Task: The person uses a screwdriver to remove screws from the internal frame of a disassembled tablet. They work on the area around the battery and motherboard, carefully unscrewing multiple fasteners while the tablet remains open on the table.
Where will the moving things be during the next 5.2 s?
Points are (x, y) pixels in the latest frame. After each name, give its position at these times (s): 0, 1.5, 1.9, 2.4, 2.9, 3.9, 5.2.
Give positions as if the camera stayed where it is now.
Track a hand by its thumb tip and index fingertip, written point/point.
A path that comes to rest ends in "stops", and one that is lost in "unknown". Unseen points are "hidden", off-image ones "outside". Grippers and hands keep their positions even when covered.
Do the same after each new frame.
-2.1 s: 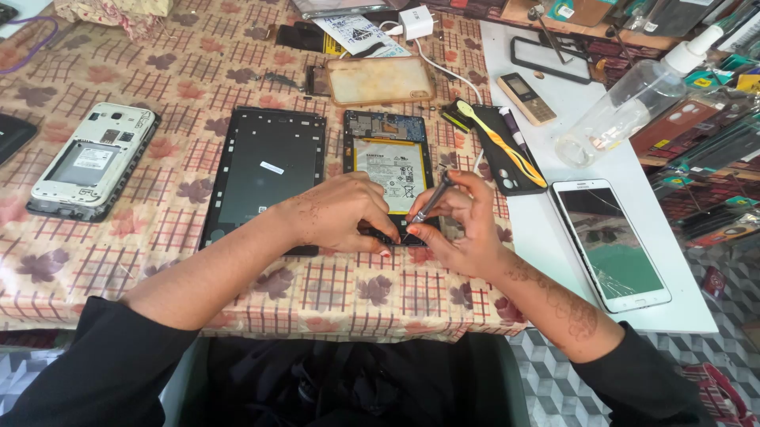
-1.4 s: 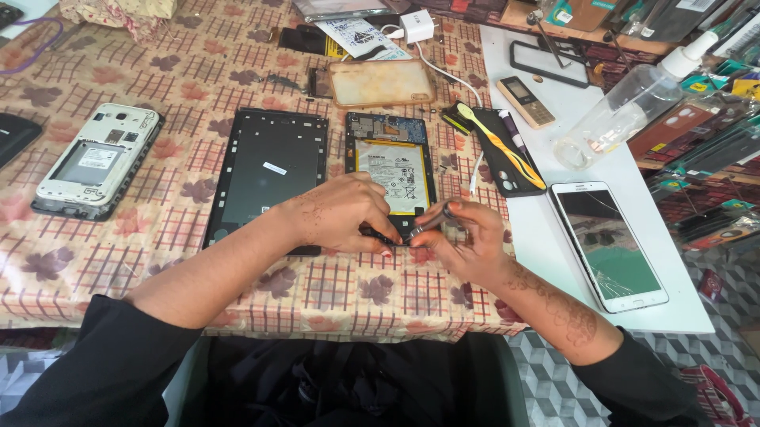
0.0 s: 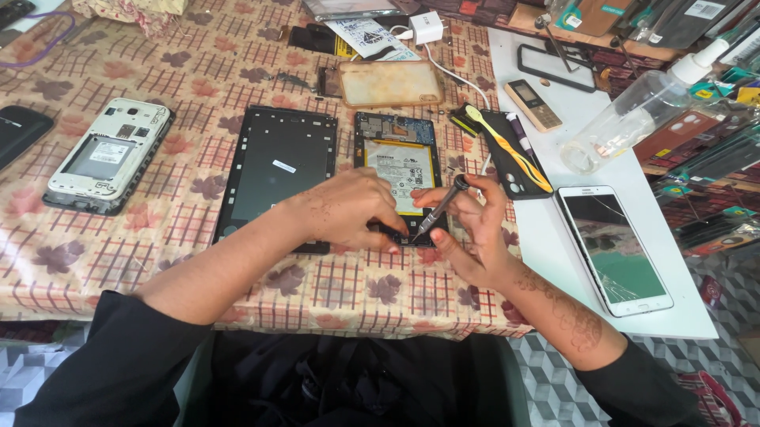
silver precision screwdriver: (436, 211) (434, 220) (458, 185) (475, 167) (468, 168) (443, 183) (431, 199)
left hand: (388, 253)/(400, 235) (373, 219)/(375, 191) (301, 143)/(302, 131) (297, 167)/(305, 158) (325, 148)/(350, 137) (376, 196)/(384, 186) (387, 230)/(402, 161)
right hand: (439, 237)/(470, 193) (421, 246)/(460, 205) (445, 197)/(493, 156) (475, 159)/(498, 148) (464, 161)/(493, 144) (431, 195)/(468, 165) (427, 210)/(448, 159)

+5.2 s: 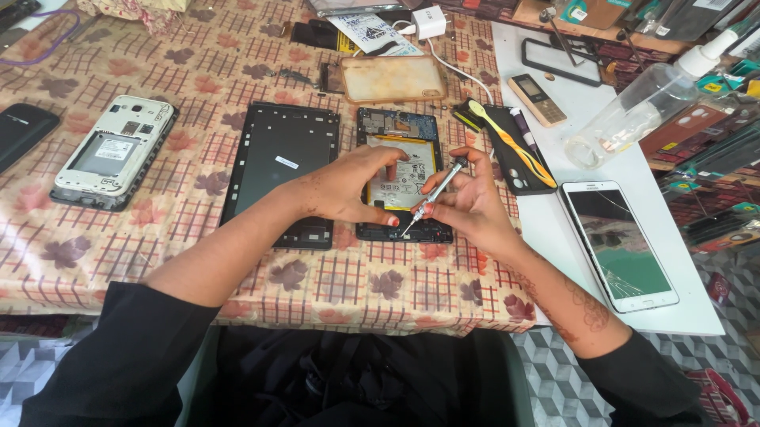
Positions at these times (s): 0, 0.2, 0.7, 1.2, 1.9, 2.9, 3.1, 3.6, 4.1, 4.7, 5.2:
silver precision screwdriver: (435, 196) (435, 195) (446, 186) (452, 183) (455, 185) (439, 200) (429, 215) (427, 216) (423, 221) (407, 201) (411, 199)
left hand: (391, 226)/(405, 157) (392, 235)/(405, 158) (395, 236)/(408, 160) (396, 241)/(408, 161) (397, 239)/(409, 161) (393, 235)/(412, 161) (393, 214)/(409, 145) (356, 168)/(361, 131) (388, 236)/(403, 179) (392, 238)/(403, 187) (389, 238)/(398, 185)
right hand: (431, 207)/(452, 155) (431, 208)/(451, 155) (441, 197)/(469, 143) (441, 197)/(475, 143) (442, 197)/(485, 147) (429, 220)/(465, 167) (423, 235)/(447, 196) (424, 236)/(449, 195) (419, 237)/(446, 206) (409, 218)/(422, 168) (413, 229)/(428, 164)

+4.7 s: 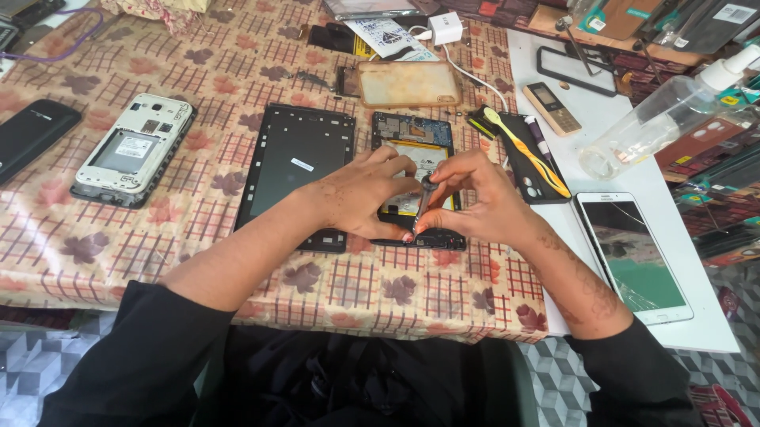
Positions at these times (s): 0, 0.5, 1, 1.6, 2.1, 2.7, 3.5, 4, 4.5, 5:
silver precision screwdriver: (423, 206) (428, 204) (427, 202) (430, 212) (430, 207) (437, 201) (454, 164) stops
left hand: (405, 242)/(418, 191) (402, 242)/(413, 189) (399, 239)/(407, 186) (395, 236)/(405, 183) (349, 154)/(359, 141) (320, 160)/(336, 140) (339, 161)/(342, 154) (396, 192)/(399, 188) (391, 197)/(395, 187) (390, 198)/(394, 188)
right hand: (423, 223)/(440, 174) (427, 234)/(446, 170) (426, 221)/(442, 169) (432, 223)/(449, 190) (426, 233)/(451, 185) (428, 220)/(458, 167) (460, 153)/(468, 146) (436, 176)/(482, 133) stops

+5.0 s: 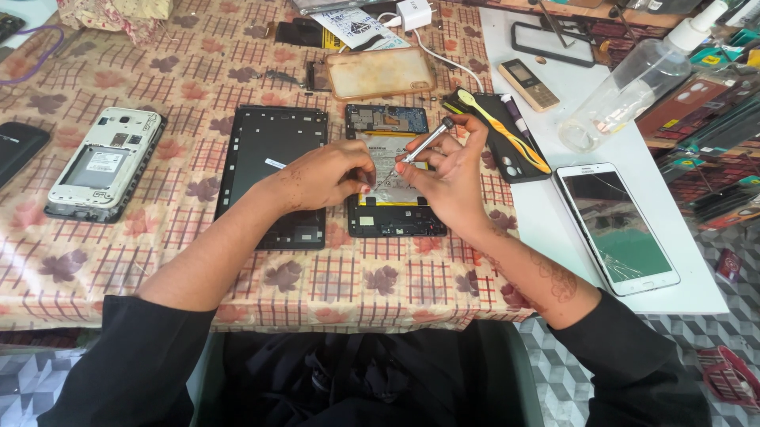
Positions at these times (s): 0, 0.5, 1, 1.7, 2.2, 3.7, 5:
silver precision screwdriver: (418, 151) (418, 169) stops
left hand: (363, 192)/(367, 181) (364, 192)/(367, 180) (365, 192)/(366, 180) (386, 231)/(397, 221) (384, 229)/(393, 221) (384, 231)/(394, 222) (381, 230)/(391, 228)
right hand: (404, 167)/(447, 120) (416, 184)/(438, 121) stops

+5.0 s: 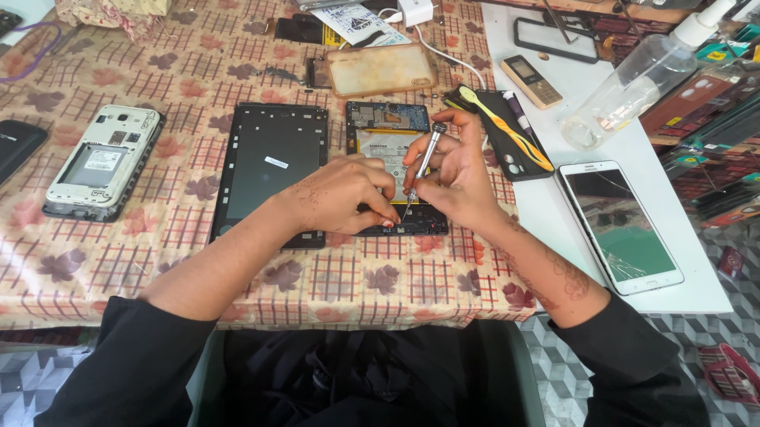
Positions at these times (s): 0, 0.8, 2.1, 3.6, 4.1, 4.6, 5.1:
silver precision screwdriver: (423, 168) (420, 170) (420, 171) (414, 179) (411, 188) stops
left hand: (382, 227)/(392, 226) (383, 228)/(389, 221) (384, 228)/(391, 219) (384, 232)/(387, 213) stops
right hand: (419, 182)/(436, 118) (416, 187)/(432, 123) (417, 190)/(431, 125) (413, 190)/(431, 147) (413, 198)/(430, 163) (406, 196)/(424, 150) (402, 206)/(426, 158)

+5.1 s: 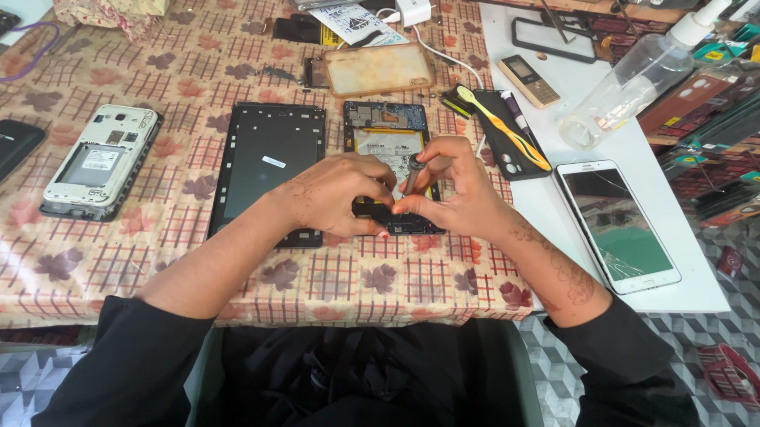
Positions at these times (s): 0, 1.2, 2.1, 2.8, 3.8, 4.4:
black tablet back cover: (271, 172) (271, 172) (282, 174) (293, 173) stops
left hand: (380, 238)/(386, 208) (369, 237)/(385, 191) (322, 193)/(332, 133) (350, 190)/(362, 126) (355, 202)/(373, 146) (356, 201)/(373, 145)
right hand: (401, 205)/(425, 157) (407, 211)/(429, 157) (407, 193)/(428, 148) (403, 196)/(425, 146) (403, 192)/(414, 136) (406, 191)/(412, 141)

